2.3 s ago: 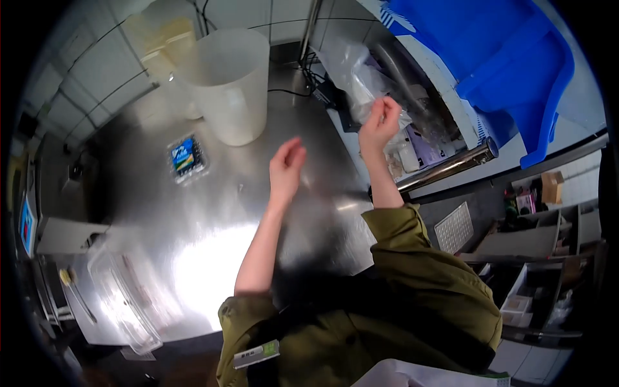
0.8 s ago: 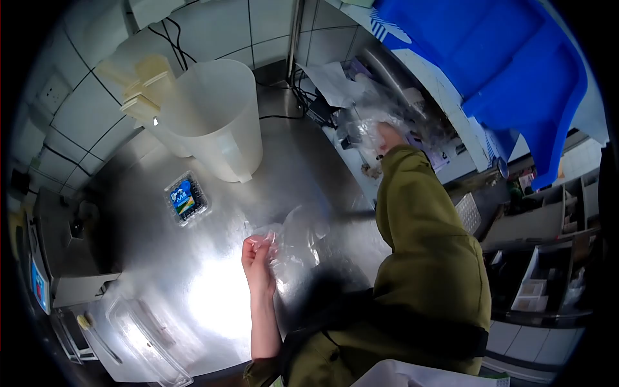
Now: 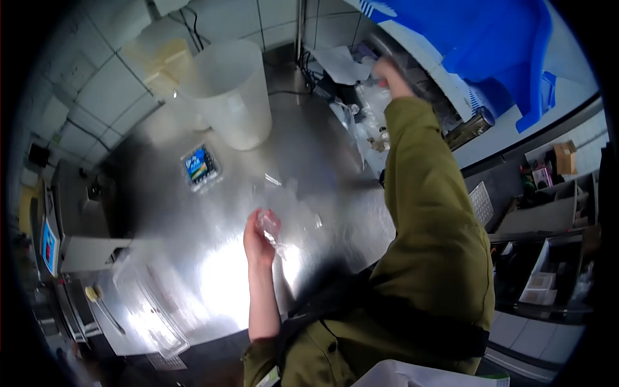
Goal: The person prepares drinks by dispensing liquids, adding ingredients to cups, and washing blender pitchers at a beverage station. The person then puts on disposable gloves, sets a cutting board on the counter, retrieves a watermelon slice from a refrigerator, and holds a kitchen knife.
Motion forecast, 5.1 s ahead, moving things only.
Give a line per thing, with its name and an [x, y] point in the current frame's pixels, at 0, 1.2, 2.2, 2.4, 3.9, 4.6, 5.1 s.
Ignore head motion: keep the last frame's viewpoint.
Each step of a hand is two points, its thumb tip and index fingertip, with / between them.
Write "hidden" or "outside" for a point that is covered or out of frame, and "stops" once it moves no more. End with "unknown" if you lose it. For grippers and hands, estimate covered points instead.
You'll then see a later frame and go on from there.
left hand: [257, 214]/[261, 208] [257, 268]/[258, 264] [264, 381]/[263, 378] outside outside outside outside
right hand: [368, 66]/[377, 65] [289, 188]/[288, 184] [266, 383]/[267, 380] outside outside outside outside

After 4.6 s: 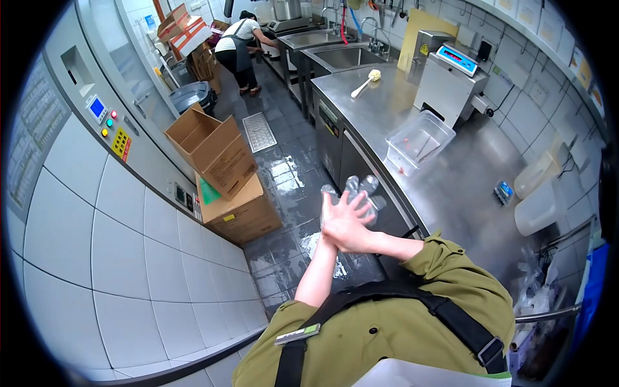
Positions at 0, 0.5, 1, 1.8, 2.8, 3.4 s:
white-handled sponge brush: [366, 83] [366, 83] [366, 83] [366, 83] [372, 73] [397, 94]
left hand: [321, 191]/[351, 188] [264, 183]/[291, 167] [264, 148]/[288, 139] [292, 74]/[309, 79] [391, 36]/[391, 39] [391, 35]/[392, 37]
right hand: [328, 238]/[327, 235] [331, 165]/[328, 165] [316, 141]/[315, 142] [296, 84]/[295, 83] [363, 63]/[373, 59] [386, 87]/[388, 89]

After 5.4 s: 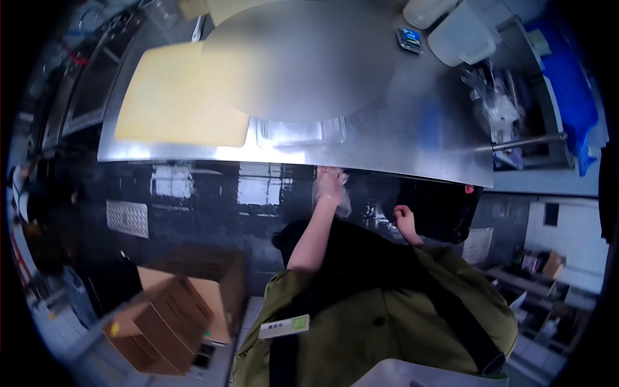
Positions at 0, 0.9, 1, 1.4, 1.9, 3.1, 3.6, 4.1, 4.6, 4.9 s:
watermelon slice: hidden [287, 151] [287, 151] [293, 139] [297, 174] [332, 371] [237, 341] [84, 186] [70, 118] [68, 104]
left hand: [326, 169]/[324, 158] [281, 242]/[275, 239] [288, 190]/[285, 186] [273, 141]/[276, 135] [278, 179]/[280, 173] outside [227, 368]/[211, 349] [73, 231]/[74, 207] [56, 140]/[62, 124] [57, 123]/[64, 111]
right hand: [395, 210]/[393, 209] [318, 169]/[320, 167] [312, 153]/[312, 152] [313, 136]/[306, 131] [320, 166]/[310, 162] [339, 357]/[307, 337] [246, 328]/[220, 303] [147, 121]/[157, 116] unknown

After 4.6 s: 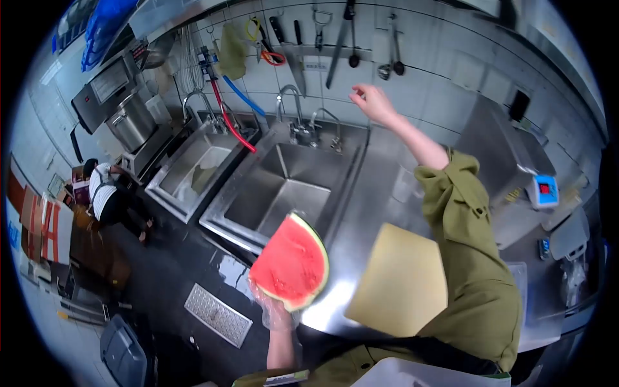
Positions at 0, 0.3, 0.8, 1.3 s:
watermelon slice: [290, 263] [253, 213] [269, 209] [285, 206]
left hand: [250, 275]/[267, 258] [219, 218]/[234, 208] unknown
right hand: [352, 96]/[355, 90] [290, 52]/[288, 48] unknown

